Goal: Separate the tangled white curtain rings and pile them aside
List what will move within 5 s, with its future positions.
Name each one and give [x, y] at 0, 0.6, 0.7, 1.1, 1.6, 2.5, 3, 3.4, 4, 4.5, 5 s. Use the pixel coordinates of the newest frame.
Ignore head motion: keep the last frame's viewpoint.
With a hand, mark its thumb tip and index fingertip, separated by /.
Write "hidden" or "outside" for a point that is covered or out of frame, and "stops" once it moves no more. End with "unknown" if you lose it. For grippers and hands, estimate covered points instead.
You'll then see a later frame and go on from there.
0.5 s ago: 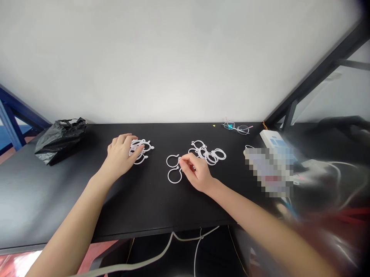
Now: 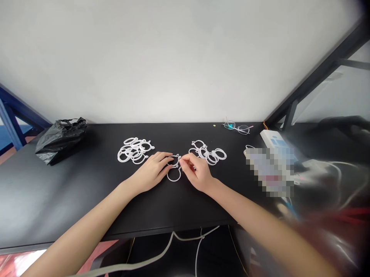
left hand: [171, 166]/[176, 161] [167, 163]/[172, 156] [168, 164]/[172, 154] [171, 166]/[173, 157] [174, 170]/[175, 159] [172, 164]/[174, 156] [172, 165]/[173, 158] [172, 164]/[174, 160] [171, 165]/[173, 158] [171, 169]/[175, 163] [171, 169]/[174, 164]
right hand: [181, 162]/[182, 166] [181, 162]/[182, 167] [182, 161]/[182, 165] [181, 160]/[177, 150] [179, 161]/[177, 161] [179, 161]/[176, 160] [179, 161]/[176, 160] [179, 162]/[176, 162] [178, 162]/[178, 162] [179, 166]/[183, 172] [178, 167]/[182, 173]

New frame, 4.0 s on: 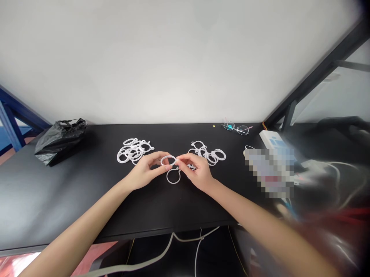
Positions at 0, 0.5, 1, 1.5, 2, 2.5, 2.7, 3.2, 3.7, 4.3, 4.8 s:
white curtain ring: [168, 161] [168, 164] [167, 165] [133, 140] hidden hidden hidden hidden hidden hidden hidden
white curtain ring: [173, 176] [173, 176] [173, 176] [173, 176] [173, 176] [172, 177] [172, 177] [170, 168] [164, 167] [166, 161] [167, 164]
left hand: [171, 165]/[173, 159] [171, 169]/[174, 164] [170, 170]/[173, 164] [141, 145]/[134, 139] [137, 149]/[128, 143] [154, 152]/[155, 144] [166, 163]/[168, 156] [169, 163]/[171, 165] [166, 159]/[168, 165] [172, 168]/[172, 159] [171, 169]/[174, 163]
right hand: [178, 162]/[177, 163] [178, 167]/[182, 172] [178, 167]/[181, 174] [183, 161]/[188, 168] [178, 165]/[184, 172] [172, 186]/[174, 176] [171, 186]/[172, 177] [170, 176]/[174, 166] [173, 172]/[172, 169] [176, 164]/[174, 164] [177, 166]/[179, 173]

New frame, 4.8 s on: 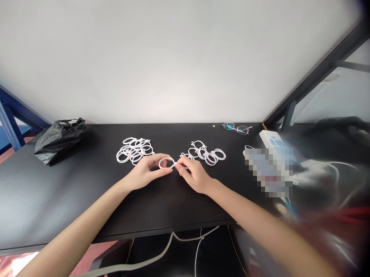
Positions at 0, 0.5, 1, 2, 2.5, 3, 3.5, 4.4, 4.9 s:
white curtain ring: [166, 163] [166, 164] [166, 165] [131, 143] [128, 141] stops
left hand: [171, 168]/[173, 162] [171, 170]/[174, 164] [171, 170]/[173, 164] [147, 152]/[143, 145] [143, 152]/[140, 145] [171, 170]/[177, 158] [179, 181]/[182, 170] [168, 156]/[168, 162] [166, 154]/[173, 160]
right hand: [176, 166]/[179, 172] [176, 167]/[180, 174] [176, 167]/[179, 174] [176, 168]/[177, 170] [175, 169]/[176, 171] [186, 156]/[185, 159] [186, 155]/[183, 150] [177, 164]/[177, 158] [179, 162]/[177, 161]

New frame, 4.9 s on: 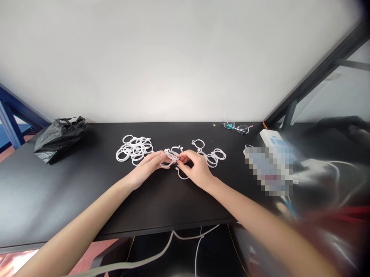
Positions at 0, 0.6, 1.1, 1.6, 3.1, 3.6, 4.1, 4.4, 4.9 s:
white curtain ring: [166, 162] [163, 166] [158, 156] [164, 155] [164, 166] [163, 164] [147, 154] [148, 155] [149, 158]
white curtain ring: [173, 156] [176, 160] [181, 163] [182, 161] [183, 158] stops
left hand: [166, 153]/[174, 159] [165, 155]/[157, 168] [158, 148]/[151, 162] [162, 148]/[159, 161] [173, 169]/[170, 166] [172, 167]/[168, 162] [155, 156]/[151, 150] [154, 158]/[150, 150] [162, 160]/[160, 151]
right hand: [180, 161]/[178, 160] [180, 158]/[182, 161] [181, 158]/[183, 161] [187, 157]/[181, 157] [175, 167]/[175, 169] [175, 166]/[175, 165] [177, 173]/[174, 168] stops

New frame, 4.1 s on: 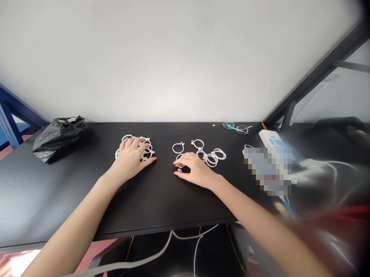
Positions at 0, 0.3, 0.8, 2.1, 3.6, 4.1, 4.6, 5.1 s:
white curtain ring: [183, 171] [184, 169] [183, 168] [162, 165] [163, 164] [163, 165] [150, 157] [151, 159]
left hand: [154, 156]/[150, 150] [154, 157]/[149, 150] [162, 160]/[159, 151] [173, 167]/[168, 167] [173, 161]/[169, 166] [173, 163]/[169, 168] [163, 159]/[156, 155] [165, 160]/[163, 153]
right hand: [176, 173]/[174, 168] [177, 172]/[175, 168] [176, 171]/[175, 170] [172, 170]/[171, 173] [172, 167]/[178, 176] [172, 168]/[182, 177] [178, 164]/[178, 163] [179, 161]/[177, 162]

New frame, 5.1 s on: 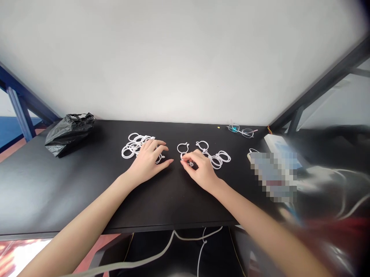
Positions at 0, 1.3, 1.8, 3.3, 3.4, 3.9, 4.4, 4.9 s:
white curtain ring: [187, 158] [172, 158] [173, 158] [169, 166] [169, 166] [167, 164] [157, 153] [159, 151]
white curtain ring: [183, 148] [183, 148] [183, 148] [183, 148] [183, 148] [183, 148] [182, 149] [179, 162]
left hand: [171, 159]/[169, 153] [178, 166]/[174, 157] [179, 165]/[177, 155] [177, 162]/[174, 170] [178, 162]/[174, 170] [176, 161]/[172, 163] [164, 154]/[158, 151] [162, 153]/[158, 147]
right hand: [185, 161]/[183, 162] [182, 164]/[181, 161] [181, 165]/[179, 162] [178, 170]/[183, 178] [178, 171]/[183, 178] [179, 167]/[182, 173] [177, 169]/[177, 162] [179, 169]/[179, 170]

